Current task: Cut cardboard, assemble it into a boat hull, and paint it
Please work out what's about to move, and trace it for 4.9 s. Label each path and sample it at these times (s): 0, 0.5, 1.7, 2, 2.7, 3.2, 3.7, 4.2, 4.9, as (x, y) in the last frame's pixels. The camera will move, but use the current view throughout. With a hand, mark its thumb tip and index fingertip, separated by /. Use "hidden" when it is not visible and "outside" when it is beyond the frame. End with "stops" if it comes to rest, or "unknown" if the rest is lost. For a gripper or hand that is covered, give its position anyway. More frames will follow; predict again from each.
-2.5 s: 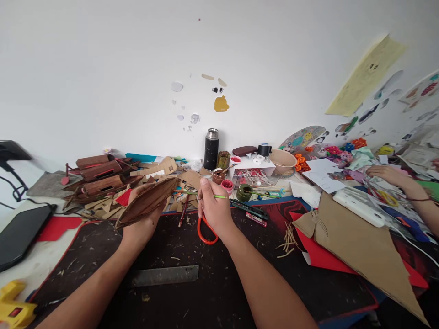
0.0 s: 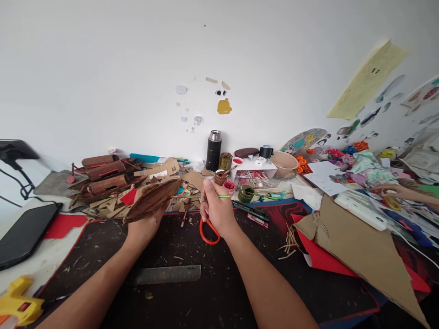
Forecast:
brown cardboard boat hull: (153, 200) (152, 200) (159, 205) stops
thin green paintbrush: (219, 196) (217, 198) (208, 200) (208, 200) (207, 200) (207, 201) (208, 200) (204, 201) (204, 202)
left hand: (169, 197)/(161, 187) (169, 197)/(162, 187) (176, 202)/(168, 191) stops
right hand: (203, 177)/(202, 200) (203, 178)/(202, 202) (197, 184)/(196, 204) (198, 184)/(199, 202) (198, 183)/(197, 202) (195, 185)/(196, 205) (197, 183)/(198, 203) (194, 187)/(197, 207) (193, 187)/(195, 207)

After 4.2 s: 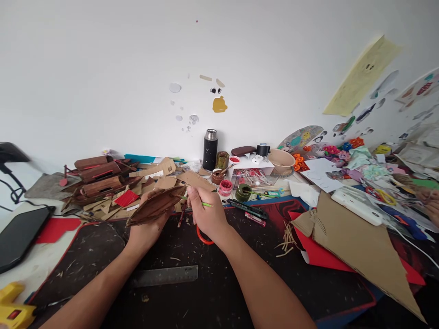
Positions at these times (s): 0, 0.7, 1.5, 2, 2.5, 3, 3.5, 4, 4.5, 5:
brown cardboard boat hull: (157, 205) (156, 204) (156, 204) (156, 204) (149, 195) (154, 192) (156, 196) (165, 200) stops
thin green paintbrush: (200, 201) (199, 202) (203, 201) (193, 202) (204, 194) (192, 198) (190, 202) (204, 195) (209, 192) (209, 192)
left hand: (173, 203)/(166, 192) (171, 202)/(165, 193) (172, 202)/(165, 193) (172, 203)/(165, 193) (171, 201)/(168, 198) (148, 186)/(161, 187) (150, 188)/(165, 192) (160, 191)/(171, 198) (158, 193)/(169, 199) (156, 192)/(168, 199)
right hand: (189, 187)/(193, 207) (188, 187)/(191, 208) (191, 184)/(193, 204) (191, 183)/(191, 205) (198, 177)/(199, 197) (193, 179)/(195, 200) (188, 183)/(191, 203) (199, 177)/(198, 196) (207, 175)/(204, 193) (207, 174)/(204, 194)

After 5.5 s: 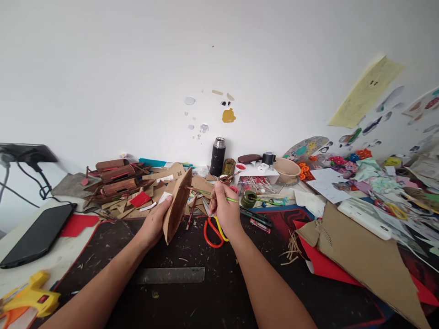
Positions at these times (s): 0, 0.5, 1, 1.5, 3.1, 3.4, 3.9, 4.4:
brown cardboard boat hull: (178, 206) (173, 197) (157, 192) (167, 186) (170, 179) stops
thin green paintbrush: (215, 195) (219, 198) (235, 190) (231, 191) (209, 197) (211, 198) (200, 167) (229, 158)
left hand: (172, 195)/(180, 203) (166, 190)/(177, 197) (149, 184)/(163, 190) (161, 177)/(170, 186) (192, 197)/(194, 192) (205, 197)/(204, 197) (197, 165)/(196, 165) (230, 164)/(226, 164)
right hand: (217, 181)/(212, 199) (216, 181)/(212, 200) (235, 173)/(226, 191) (231, 173)/(225, 191) (211, 184)/(210, 201) (208, 185)/(208, 202) (209, 184)/(203, 181) (177, 211)/(183, 212)

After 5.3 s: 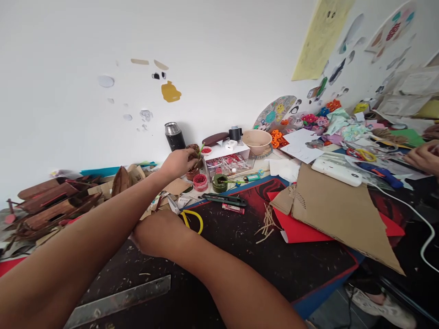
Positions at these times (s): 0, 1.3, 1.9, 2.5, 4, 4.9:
thin green paintbrush: (197, 154) hidden hidden hidden hidden (192, 177)
metal ruler: (118, 302) (118, 302) (127, 300) (161, 281) stops
left hand: (197, 160)/(197, 159) (140, 198)/(130, 223) (110, 314)/(125, 290) (158, 284)/(160, 263) (139, 214)/(154, 210) (92, 203)/(99, 208)
right hand: (136, 235)/(137, 238) (131, 235)/(140, 232) (136, 231)/(148, 233) (137, 232)/(149, 232) (135, 243)/(145, 237) (185, 168)/(191, 180)

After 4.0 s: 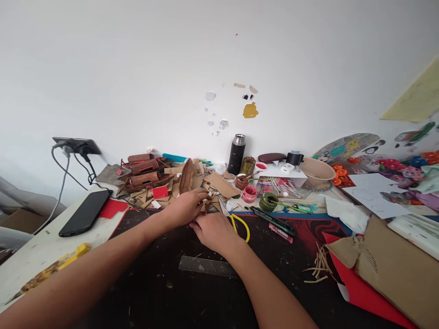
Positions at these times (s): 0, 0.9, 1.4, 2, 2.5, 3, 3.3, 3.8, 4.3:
thin green paintbrush: hidden (252, 188) (273, 181) (262, 175) (254, 173) (264, 174) (266, 174) (277, 180) (274, 177)
left hand: (200, 202)/(209, 203) (178, 181)/(174, 186) (172, 180)/(169, 187) (182, 185)/(180, 186) (187, 180)/(185, 183) (190, 177)/(187, 179) (186, 177)/(184, 178) (178, 175)/(179, 172) (187, 177)/(190, 174)
right hand: (192, 224)/(197, 223) (250, 178)/(249, 190) (276, 172)/(276, 182) (264, 166)/(264, 176) (254, 172)/(250, 178) (267, 166)/(262, 177) (269, 164)/(263, 174) (286, 167)/(278, 180) (280, 166)/(272, 177)

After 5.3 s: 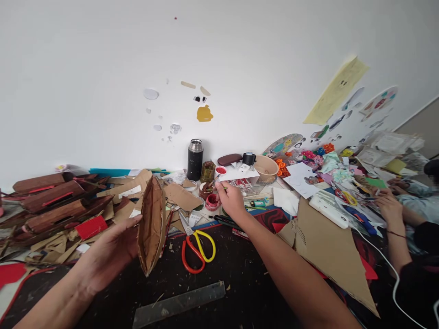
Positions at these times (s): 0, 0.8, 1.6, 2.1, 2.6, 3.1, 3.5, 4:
brown cardboard boat hull: (152, 225) (158, 231) (160, 236) (165, 239) stops
thin green paintbrush: (221, 187) (233, 187) (228, 192) (230, 193) (231, 191) (229, 194) (234, 189) (235, 189)
left hand: (145, 216)/(155, 211) (158, 224)/(163, 218) (158, 229)/(165, 218) (165, 232)/(169, 222) (167, 233)/(173, 222) stops
right hand: (216, 182)/(216, 193) (231, 181)/(230, 193) (221, 190)/(220, 197) (225, 190)/(223, 197) (225, 184)/(222, 194) (222, 188)/(219, 198) (228, 177)/(223, 189) (229, 179)/(225, 190)

